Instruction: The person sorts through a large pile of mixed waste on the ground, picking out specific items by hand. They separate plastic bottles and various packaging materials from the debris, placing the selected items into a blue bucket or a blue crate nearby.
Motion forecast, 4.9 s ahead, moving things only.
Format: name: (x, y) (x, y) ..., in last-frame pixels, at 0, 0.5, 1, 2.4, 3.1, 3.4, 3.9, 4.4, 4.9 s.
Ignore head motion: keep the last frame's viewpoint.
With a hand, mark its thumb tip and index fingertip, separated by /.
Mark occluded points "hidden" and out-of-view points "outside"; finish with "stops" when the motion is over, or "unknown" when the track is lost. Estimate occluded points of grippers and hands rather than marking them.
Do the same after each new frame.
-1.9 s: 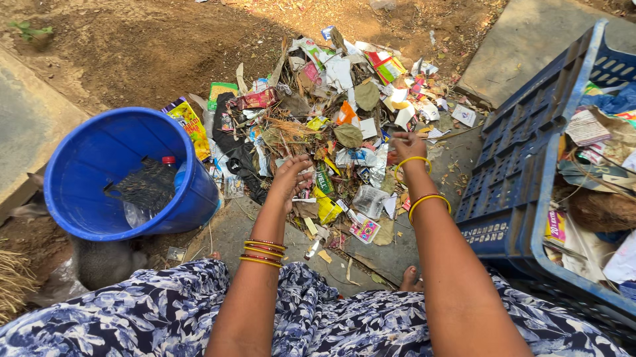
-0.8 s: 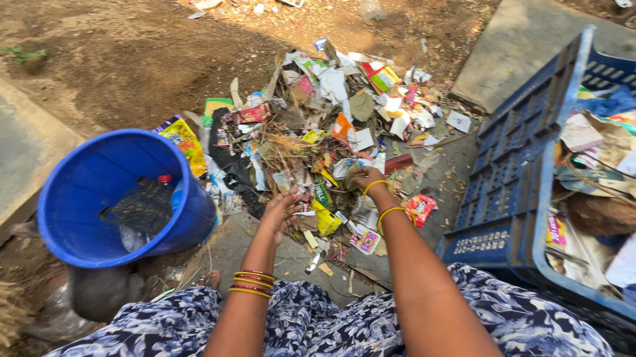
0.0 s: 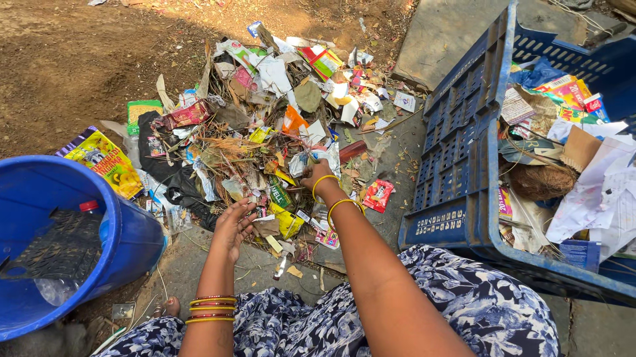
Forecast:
dry olive-brown leaf: (309, 171) (396, 79) hidden hidden hidden hidden hidden hidden hidden
red-orange plastic comb: (352, 151) (352, 151) (352, 151) (361, 158) (303, 162) (182, 146) (63, 208) (102, 242) (102, 242)
left hand: (243, 205)/(247, 201) (258, 198)/(261, 193) (261, 203)/(265, 196) (254, 190)/(258, 184) (267, 176)/(264, 167) (142, 176)/(138, 169) (3, 219)/outside (242, 187)/(229, 174) (260, 184)/(250, 175)
right hand: (303, 184)/(307, 174) (366, 97)/(377, 79) unknown

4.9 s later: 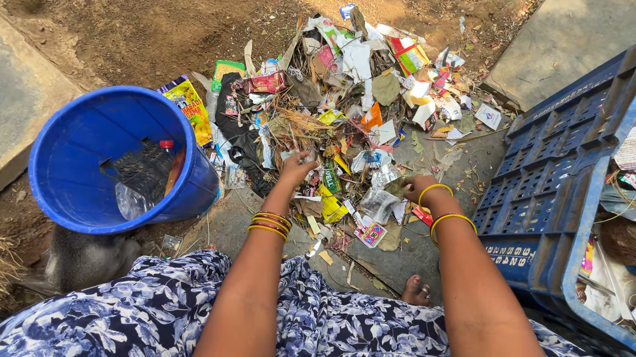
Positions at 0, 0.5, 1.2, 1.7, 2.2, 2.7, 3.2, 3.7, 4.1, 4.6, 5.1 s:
tuft of brown coconut fibre: (301, 122) (331, 106) (324, 132) (320, 148) (325, 102) (394, 99) (432, 82) (597, 56) outside outside (596, 48)
left hand: (316, 164)/(307, 153) (338, 155)/(337, 142) (339, 159)/(333, 141) (336, 167)/(331, 152) (337, 125)/(335, 107) (373, 144)/(367, 106) (376, 162)/(358, 120) (352, 154)/(349, 148) (305, 144)/(302, 141) (244, 132)/(242, 130) (334, 150)/(309, 114)
right hand: (406, 196)/(403, 186) (388, 153)/(387, 150) (575, 76)/(569, 75) outside (472, 88)/(479, 73) (391, 116)/(387, 113) (409, 109)/(402, 112) (532, 64)/(520, 69) outside outside (534, 64)/(523, 68)

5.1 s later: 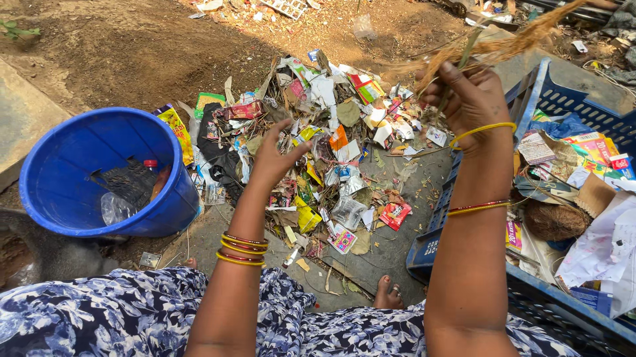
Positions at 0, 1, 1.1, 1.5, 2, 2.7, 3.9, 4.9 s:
tuft of brown coconut fibre: (482, 50) (322, 111) (323, 111) (359, 103) hidden hidden hidden hidden
left hand: (310, 149)/(287, 121) (329, 135)/(337, 130) (326, 134)/(336, 129) (325, 124)/(338, 120) (260, 115)/(272, 111) (260, 177)/(267, 172) (278, 184)/(281, 182) (290, 182)/(291, 179)
right hand: (449, 65)/(443, 69) (346, 133)/(351, 124) (342, 139)/(348, 121) (371, 123)/(371, 120) unknown

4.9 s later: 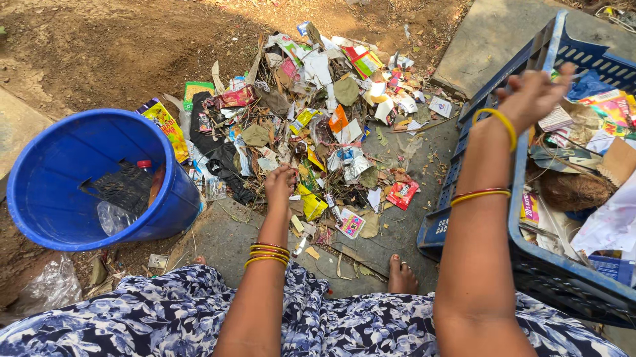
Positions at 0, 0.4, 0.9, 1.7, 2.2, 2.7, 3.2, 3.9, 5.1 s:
yellow sachet with round logo: (315, 159) (315, 159) (315, 159) (315, 159) (315, 159) (315, 159) (315, 159) (321, 142) hidden
left hand: (285, 173)/(286, 169) (286, 177)/(286, 173) (276, 194)/(277, 189) (309, 176)/(308, 172) (293, 173)/(293, 168) (280, 180)/(280, 175) (305, 169)/(304, 164) (312, 148)/(313, 146) (299, 154)/(299, 149)
right hand: (534, 79)/(558, 70) (354, 149)/(355, 143) (355, 139)/(354, 137) (506, 36)/(498, 22) unknown

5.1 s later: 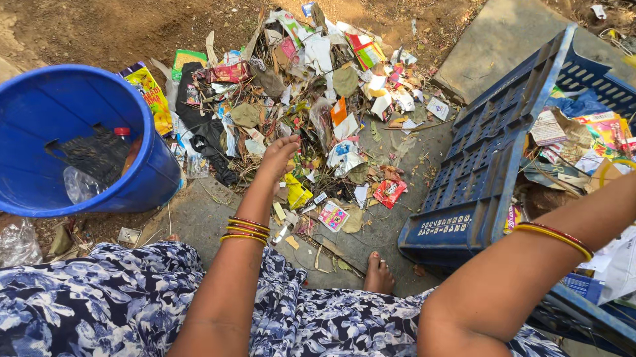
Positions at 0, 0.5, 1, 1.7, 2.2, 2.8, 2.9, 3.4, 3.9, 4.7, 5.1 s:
white and blue foil wrapper: (344, 155) (344, 155) (355, 156) (358, 147) (368, 124) hidden hidden hidden hidden (625, 176) (625, 176)
translucent plastic bag: (320, 119) (320, 119) (320, 119) (320, 119) (320, 119) (320, 119) (320, 119) (320, 119) (343, 117) (331, 151) (343, 136)
left hand: (297, 147)/(297, 141) (339, 173)/(335, 166) (341, 174)/(335, 166) (342, 158)/(343, 160) (335, 136)/(340, 130) (275, 129)/(276, 121) (269, 135)/(269, 128) (285, 170)/(287, 166) (303, 169)/(303, 163) (312, 147)/(305, 136) (299, 145)/(296, 138)

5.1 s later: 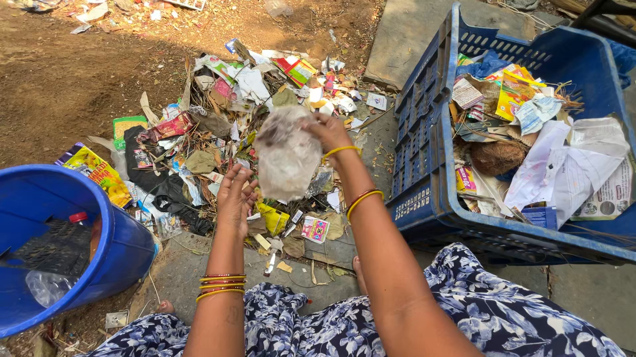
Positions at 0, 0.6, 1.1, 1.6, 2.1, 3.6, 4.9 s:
translucent plastic bag: (287, 153) (557, 134) (517, 194) stops
green plastic bottle label: hidden hidden hidden (279, 193) (281, 155) (286, 123) (192, 144)
left hand: (245, 174)/(242, 168) (237, 181)/(237, 175) (236, 194)/(237, 190) (237, 208)/(239, 203) (242, 196)/(243, 191) (272, 169)/(246, 141) (200, 142)/(202, 128)
right hand: (305, 127)/(304, 119) (490, 99)/(495, 109) (326, 142)/(330, 133) (279, 191)/(275, 182) (286, 151)/(283, 148) (324, 78)/(311, 64) (266, 161)/(259, 129)

